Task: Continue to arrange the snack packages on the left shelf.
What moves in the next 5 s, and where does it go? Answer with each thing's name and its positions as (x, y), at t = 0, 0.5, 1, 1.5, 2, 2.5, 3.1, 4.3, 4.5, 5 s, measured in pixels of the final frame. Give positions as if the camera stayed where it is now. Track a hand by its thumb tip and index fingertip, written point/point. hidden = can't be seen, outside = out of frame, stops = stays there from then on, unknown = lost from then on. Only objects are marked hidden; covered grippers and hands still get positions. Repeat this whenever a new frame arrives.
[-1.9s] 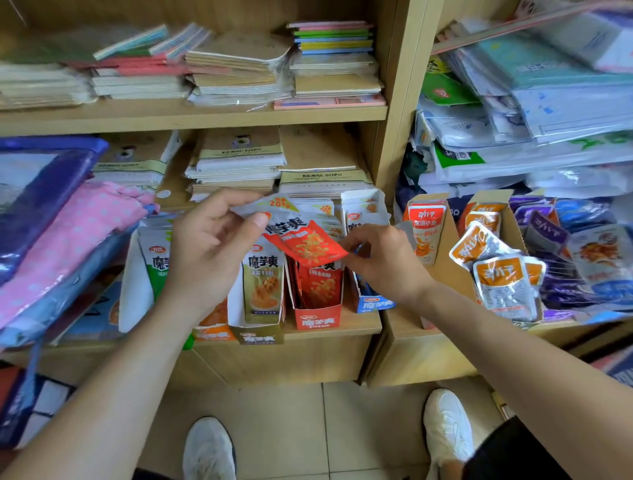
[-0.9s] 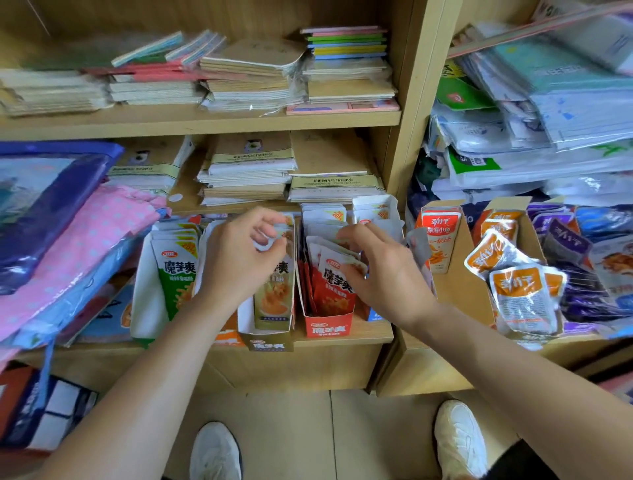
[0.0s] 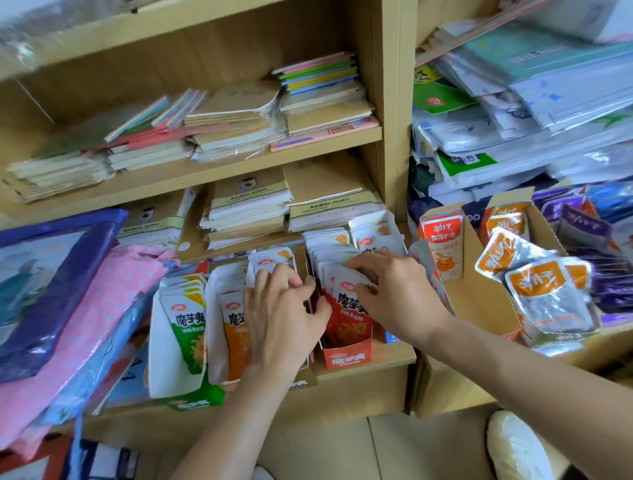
red snack packet: (346, 305) (349, 307) (348, 307) (346, 316) (348, 327) hidden hidden hidden hidden hidden
red snack packet: hidden hidden (309, 290) (289, 251) (340, 273) (349, 313) hidden hidden hidden hidden
red snack packet: hidden hidden (307, 288) (262, 265) (288, 269) (280, 252) (338, 311) (334, 319) stops
left hand: (320, 297)/(310, 283) (327, 299)/(316, 301) (309, 287)/(306, 286) (252, 272)/(258, 266) (274, 275)/(277, 271) (273, 270)/(271, 261) (327, 313)/(319, 312) (339, 314)/(311, 247) (321, 280)/(318, 255) (306, 252)/(310, 231)
right hand: (363, 284)/(348, 263) (354, 281)/(348, 255) (352, 278)/(349, 259) (340, 287)/(346, 257) (351, 262)/(356, 269) (361, 300)/(360, 292) (373, 294)/(361, 265) (347, 304)/(331, 248) (344, 304)/(337, 243) (342, 308)/(331, 265)

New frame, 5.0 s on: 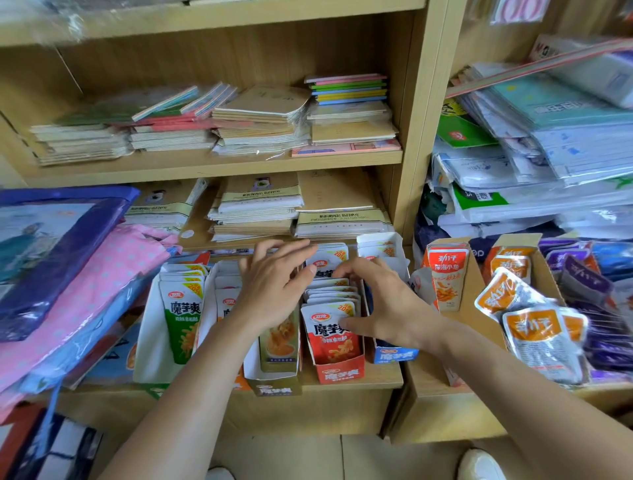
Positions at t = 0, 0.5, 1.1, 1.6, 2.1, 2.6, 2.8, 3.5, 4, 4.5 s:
red snack packet: (332, 333) (332, 333) (332, 333) (332, 333) (332, 333) (315, 352) (319, 349) (334, 336) stops
red snack display box: (335, 341) (335, 341) (335, 341) (334, 348) (320, 346) (317, 357) (323, 360) (359, 359) stops
blue snack display box: (387, 297) (387, 297) (387, 297) (387, 297) (387, 297) (387, 297) (387, 297) (388, 301) (393, 312) (392, 314)
left hand: (313, 261)/(319, 240) (335, 310)/(331, 259) (332, 322)/(316, 262) (304, 364)/(297, 340) (287, 372)/(270, 369) (309, 361)/(295, 366) (356, 351)/(354, 349) (386, 355)/(385, 342) (403, 365)/(408, 366) (390, 369)/(394, 357)
right hand: (340, 322)/(335, 278) (347, 326)/(354, 253) (349, 343)/(361, 281) (345, 371)/(354, 315) (336, 363)/(336, 333) (344, 373)/(333, 336) (402, 344)/(405, 329) (419, 300)/(417, 284) (409, 308)/(413, 298) (420, 292)/(418, 275)

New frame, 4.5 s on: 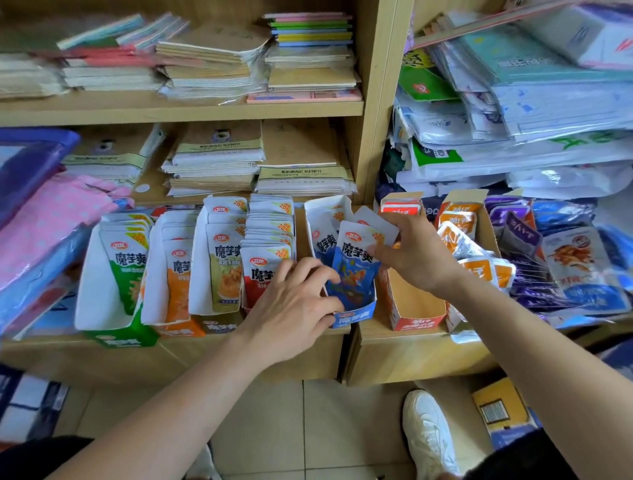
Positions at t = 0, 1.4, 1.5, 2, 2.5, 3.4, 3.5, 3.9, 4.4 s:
blue snack display box: (341, 265) (345, 279) (345, 279) (345, 279) (345, 279) (345, 279) (345, 279) (343, 276) (340, 276)
bunch of blue snack packets: (358, 257) (369, 263) (369, 263) (357, 255) (361, 253) (353, 255) (352, 246) (348, 266) (340, 265)
blue snack packet: (326, 240) (312, 238) (308, 240) (324, 246) (344, 275) (349, 262) (348, 252) (346, 273) (343, 274)
left hand: (335, 315)/(340, 304) (294, 202)/(298, 188) (290, 200)/(293, 185) (304, 243)/(320, 212) (336, 245)/(331, 233) (330, 263)/(327, 254) (329, 286)/(336, 267) (329, 295)/(330, 285) (331, 297)/(322, 292)
right hand: (366, 243)/(367, 227) (384, 235)/(383, 223) (383, 234)/(381, 225) (367, 227)/(368, 235) (369, 245)/(363, 236) (357, 237)/(353, 225) (357, 227)/(354, 212) (348, 254)/(341, 211) (359, 271)/(354, 220)

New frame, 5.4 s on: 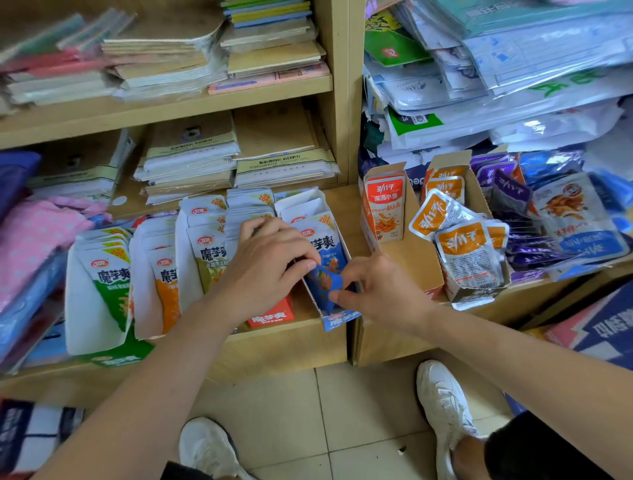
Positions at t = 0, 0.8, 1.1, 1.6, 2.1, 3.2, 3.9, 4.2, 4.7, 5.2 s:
blue snack packet: (321, 255) (329, 268) (329, 268) hidden hidden hidden hidden hidden hidden hidden
blue snack packet: (331, 290) (347, 210) (311, 205) (326, 267) (330, 278) (337, 292) (340, 294) (339, 292) (338, 290) (333, 274)
left hand: (314, 257)/(317, 264) (331, 247)/(321, 213) (285, 196)/(281, 186) (325, 239)/(320, 229) (315, 241)/(319, 240) (290, 221)/(296, 204) (300, 223)/(303, 216) (313, 222)/(322, 211) (286, 224)/(310, 192) (315, 216)/(318, 214)
right hand: (328, 295)/(344, 303) (375, 196)/(381, 188) (357, 217)/(373, 198) (333, 257)/(331, 207) (333, 273)/(325, 231) (344, 284)/(333, 278) (350, 289)/(344, 284) (349, 286)/(348, 278) (347, 283)/(347, 278) (352, 271)/(350, 235)

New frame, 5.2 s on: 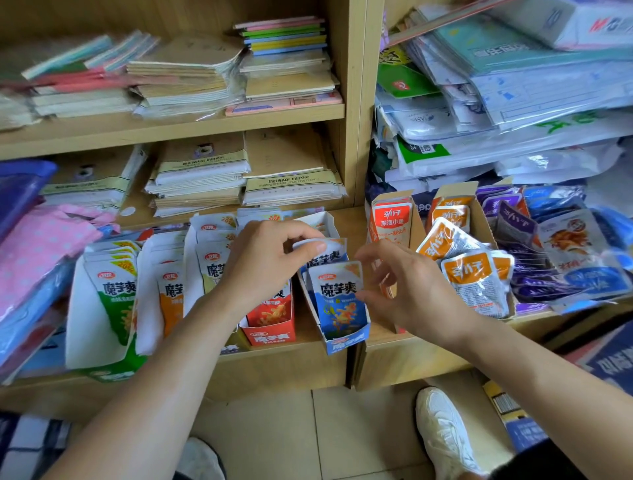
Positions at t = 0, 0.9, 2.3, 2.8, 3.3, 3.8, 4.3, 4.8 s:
blue snack packet: (339, 298) (349, 324) (337, 302) (332, 271) (329, 266) (330, 275) (330, 277) (335, 288)
blue snack packet: hidden (321, 270) (317, 238) (316, 232) (317, 221) (317, 234) (321, 236) (323, 249)
left hand: (324, 240)/(327, 238) (306, 234)/(305, 223) (304, 214)/(301, 213) (300, 216)/(305, 208) (317, 237)/(313, 228) (299, 223)/(305, 221) (327, 258)/(318, 246) (306, 224)/(305, 227)
right hand: (359, 296)/(358, 260) (354, 332)/(339, 308) (346, 295)/(329, 260) (340, 267)/(343, 213) (333, 261)/(343, 206) (348, 261)/(339, 240) (348, 261)/(343, 260) (359, 275)/(356, 277)

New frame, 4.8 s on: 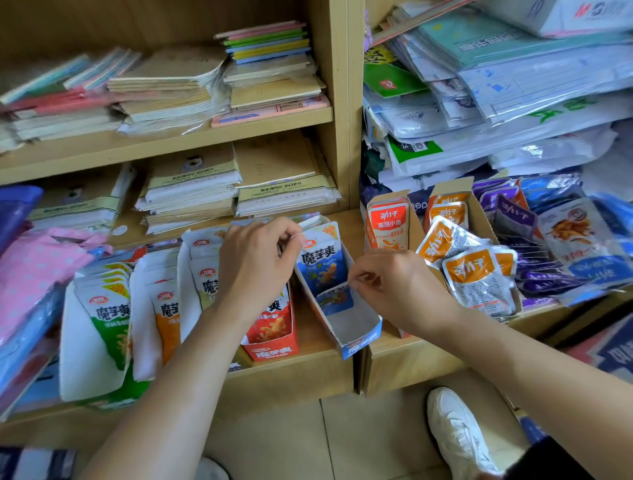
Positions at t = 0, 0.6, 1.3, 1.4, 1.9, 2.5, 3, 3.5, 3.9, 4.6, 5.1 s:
blue snack display box: (336, 293) (336, 293) (336, 293) (336, 293) (336, 293) (336, 293) (326, 278) (325, 279) (326, 281) (323, 291) (322, 291)
blue snack packet: (335, 297) (328, 283) (336, 299) (336, 301) (339, 305) (342, 299) (327, 284) (324, 284) (322, 280) (322, 299) (321, 289)
blue snack packet: (320, 257) (312, 232) (313, 247) (313, 252) (314, 256) (313, 243) (314, 241) hidden hidden hidden hidden
left hand: (301, 233)/(300, 237) (299, 237)/(301, 238) (297, 246)/(317, 254) (292, 236)/(306, 235) (312, 250)/(301, 239) (295, 223)/(295, 223) (298, 235)/(306, 230) (307, 238)/(293, 210) (291, 239)/(293, 225) (312, 263)/(301, 234) (297, 245)/(296, 249)
right hand: (359, 281)/(356, 284) (335, 258)/(324, 224) (343, 267)/(333, 235) (344, 272)/(339, 261) (351, 289)/(345, 284) (353, 273)/(360, 274) (336, 256)/(345, 242) (325, 247)/(330, 214) (340, 267)/(327, 214) (326, 265)/(319, 230) (327, 261)/(329, 225)

